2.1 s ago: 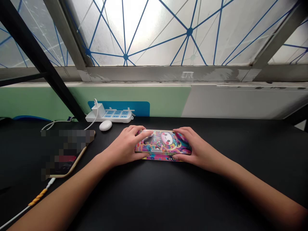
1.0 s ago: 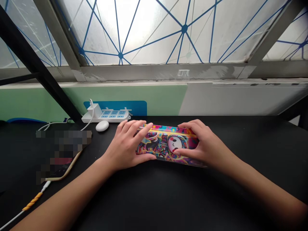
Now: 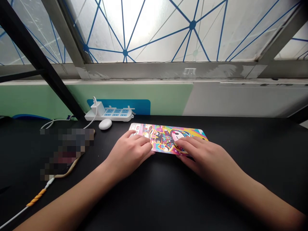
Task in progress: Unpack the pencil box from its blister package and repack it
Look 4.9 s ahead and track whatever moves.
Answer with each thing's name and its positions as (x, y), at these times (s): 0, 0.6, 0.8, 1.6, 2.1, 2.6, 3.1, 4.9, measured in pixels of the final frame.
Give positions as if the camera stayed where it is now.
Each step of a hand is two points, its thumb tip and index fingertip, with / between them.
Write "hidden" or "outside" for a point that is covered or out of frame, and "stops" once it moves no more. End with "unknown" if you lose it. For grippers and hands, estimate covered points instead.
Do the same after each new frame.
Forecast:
printed cardboard backing card: (167, 139) (167, 139) (168, 139) (176, 142) (176, 142) (184, 142) (190, 143) (217, 128)
clear plastic blister tray: hidden hidden hidden hidden hidden (133, 146) (134, 143) (144, 138)
left hand: (153, 148)/(148, 150) (131, 131)/(131, 128) (131, 133)/(131, 129) (133, 138)/(131, 135) (132, 137)/(130, 136) (133, 137)/(131, 134) (135, 132)/(131, 127) (142, 137)/(142, 126)
right hand: (181, 151)/(176, 147) (177, 161)/(168, 142) (174, 166)/(167, 143) (141, 166)/(136, 140) (143, 165)/(136, 140) (154, 167)/(144, 141) (160, 168)/(149, 141) (218, 134)/(212, 136)

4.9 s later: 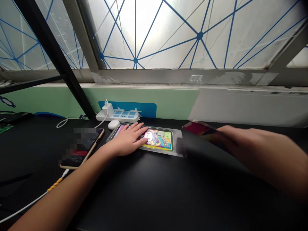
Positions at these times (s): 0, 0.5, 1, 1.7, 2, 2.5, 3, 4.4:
colorful cartoon pencil box: (144, 137) (146, 138) (154, 135) (156, 138) stops
printed cardboard backing card: (221, 133) (203, 171) (184, 168) (186, 172) (186, 170) (185, 169) (184, 169) (182, 180)
clear plastic blister tray: (149, 139) (158, 130) (161, 134) (162, 139) stops
left hand: (148, 138)/(148, 128) (145, 127)/(149, 127) (151, 141)/(154, 135) (151, 154)/(157, 139) (150, 155)/(157, 139) (149, 154)/(156, 140) (147, 156)/(156, 142) (144, 158)/(153, 150)
right hand: (222, 140)/(216, 141) (165, 142)/(175, 143) (156, 144)/(158, 141) (162, 194)/(161, 190) (161, 195)/(160, 187) (166, 189)/(165, 191) (166, 193)/(167, 198) (162, 196)/(152, 177)

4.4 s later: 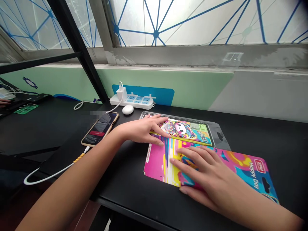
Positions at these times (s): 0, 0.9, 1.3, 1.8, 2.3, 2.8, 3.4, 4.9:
colorful cartoon pencil box: (178, 129) (178, 129) (178, 129) (178, 129) (178, 129) (178, 129) (181, 124) (176, 122)
printed cardboard backing card: (207, 171) (201, 177) (196, 173) (198, 181) (225, 181) (186, 157) (188, 162) (188, 162)
left hand: (162, 144)/(171, 137) (168, 135)/(174, 134) (172, 132)/(168, 133) (172, 130)/(169, 116) (172, 128)/(169, 119) (171, 127)/(169, 119) (171, 126)/(169, 119) (168, 123)/(164, 110)
right hand: (181, 182)/(171, 164) (172, 193)/(170, 195) (185, 178)/(184, 178) (178, 167)/(187, 155) (219, 206)/(210, 188) (174, 171)/(175, 152) (192, 133)/(199, 139) (194, 135)/(188, 118)

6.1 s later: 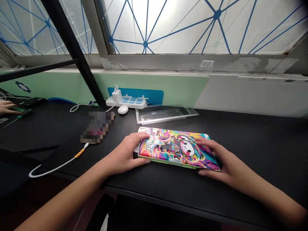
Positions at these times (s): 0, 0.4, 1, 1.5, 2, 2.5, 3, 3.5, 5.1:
colorful cartoon pencil box: (175, 150) (178, 153) (177, 150) (177, 151) (172, 148) (172, 140) (177, 144) stops
left hand: (147, 161)/(149, 136) (147, 160)/(145, 124) (147, 161)/(143, 123) (147, 160)/(142, 124) (144, 150)/(137, 122) (140, 142)/(136, 123) (147, 151)/(147, 138) (150, 150)/(145, 121) (148, 140)/(153, 130)
right hand: (200, 169)/(197, 144) (204, 144)/(201, 146) (208, 128)/(208, 134) (208, 132)/(210, 140) (216, 142)/(199, 125) (202, 150)/(200, 133) (204, 138)/(200, 139) (178, 135)/(176, 135) (220, 171)/(199, 133)

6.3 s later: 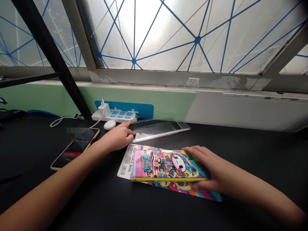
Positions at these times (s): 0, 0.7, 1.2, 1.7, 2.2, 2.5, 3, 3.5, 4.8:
colorful cartoon pencil box: (168, 165) (169, 168) (190, 133) (169, 138) (160, 140) (162, 140) (154, 138) (155, 136) (152, 151)
printed cardboard backing card: (167, 173) (167, 173) (167, 173) (167, 173) (167, 173) (168, 173) (170, 177) (182, 197) (230, 163)
clear plastic blister tray: (158, 130) (159, 132) (159, 135) (162, 140) (164, 141) (168, 141) (161, 139) (162, 137) (159, 154)
left hand: (133, 135)/(135, 136) (131, 137)/(136, 135) (130, 138)/(134, 139) (130, 137)/(134, 132) (142, 138)/(142, 130) (145, 152)/(145, 131) (141, 143)/(138, 131) (139, 148)/(144, 131) (143, 152)/(149, 141)
right hand: (194, 184)/(182, 151) (194, 185)/(183, 153) (206, 157)/(201, 131) (186, 152)/(181, 131) (173, 146)/(171, 134) (166, 170)/(160, 161) (157, 192)/(153, 165) (164, 164)/(176, 167) (195, 147)/(205, 151)

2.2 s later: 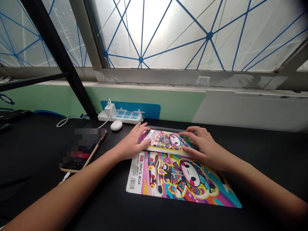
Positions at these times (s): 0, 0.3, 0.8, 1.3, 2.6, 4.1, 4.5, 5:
colorful cartoon pencil box: (169, 141) (171, 141) (164, 140) (164, 138) (161, 153) (161, 153) (161, 153) (168, 156)
printed cardboard backing card: (179, 176) (180, 176) (182, 181) (197, 202) (245, 166) (259, 167) (247, 167) (227, 169)
clear plastic blister tray: (174, 142) (179, 143) (171, 141) (171, 139) (169, 156) (169, 157) (169, 157) (174, 160)
left hand: (151, 140)/(150, 131) (154, 155)/(153, 132) (151, 144)/(145, 132) (148, 150)/(152, 132) (153, 155)/(158, 143) (154, 155)/(158, 143) (155, 155)/(158, 143) (163, 149)/(164, 141)
right hand: (183, 148)/(180, 136) (178, 174)/(171, 164) (171, 196)/(164, 168) (176, 167)/(188, 170) (207, 149)/(217, 153) (209, 146)/(223, 149) (207, 147)/(220, 150) (193, 147)/(202, 152)

